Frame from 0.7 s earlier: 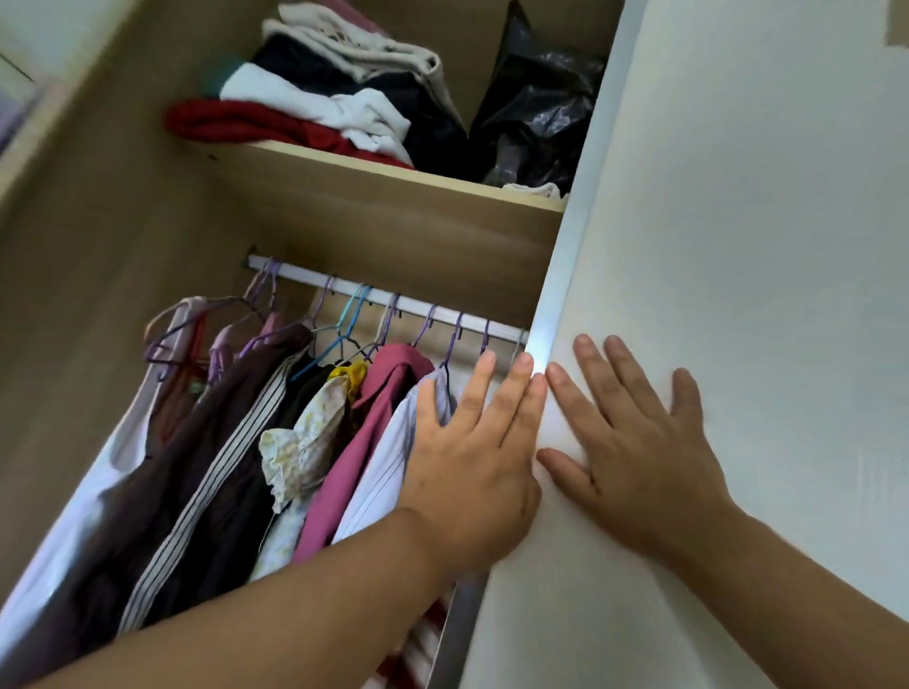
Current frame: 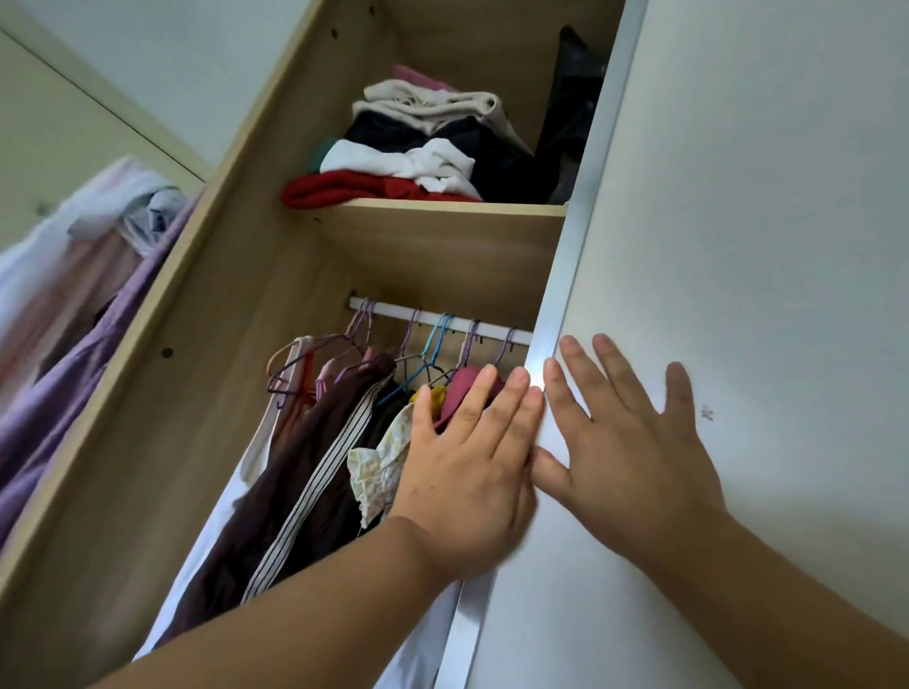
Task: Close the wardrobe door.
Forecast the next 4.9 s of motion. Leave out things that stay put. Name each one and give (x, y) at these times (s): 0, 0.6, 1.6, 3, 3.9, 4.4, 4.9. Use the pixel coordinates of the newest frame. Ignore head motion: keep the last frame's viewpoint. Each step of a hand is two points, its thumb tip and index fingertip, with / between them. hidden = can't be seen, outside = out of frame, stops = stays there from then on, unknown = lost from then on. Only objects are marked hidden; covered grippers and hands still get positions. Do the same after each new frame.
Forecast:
white sliding wardrobe door: (753, 384) (764, 389) (841, 412) (480, 336) (389, 318) (389, 322) (398, 327)
left hand: (528, 463)/(529, 396) (523, 467)/(523, 400) (555, 474)/(547, 404) (297, 370)/(305, 321) (242, 359)/(257, 328) (255, 363)/(270, 326) (253, 361)/(268, 334)
right hand: (533, 441)/(563, 385) (534, 439)/(560, 381) (578, 452)/(591, 381) (301, 365)/(317, 308) (242, 334)/(257, 287) (249, 340)/(266, 288) (262, 334)/(259, 287)

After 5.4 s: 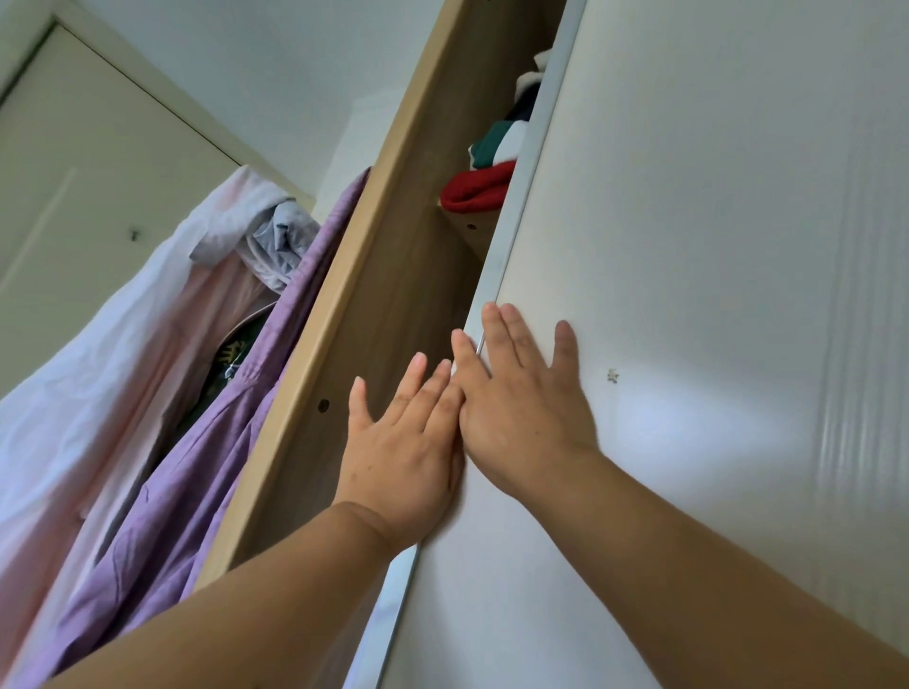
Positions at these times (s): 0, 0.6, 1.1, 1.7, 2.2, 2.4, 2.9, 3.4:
white sliding wardrobe door: (689, 372) (840, 539) outside outside outside outside (628, 603) (515, 549)
left hand: (457, 420)/(461, 366) (511, 488)/(492, 414) outside outside outside outside (324, 669)/(273, 592) (259, 605)/(218, 530)
right hand: (468, 383)/(458, 311) (556, 597)/(547, 484) outside outside outside outside outside/(376, 680) outside/(300, 606)

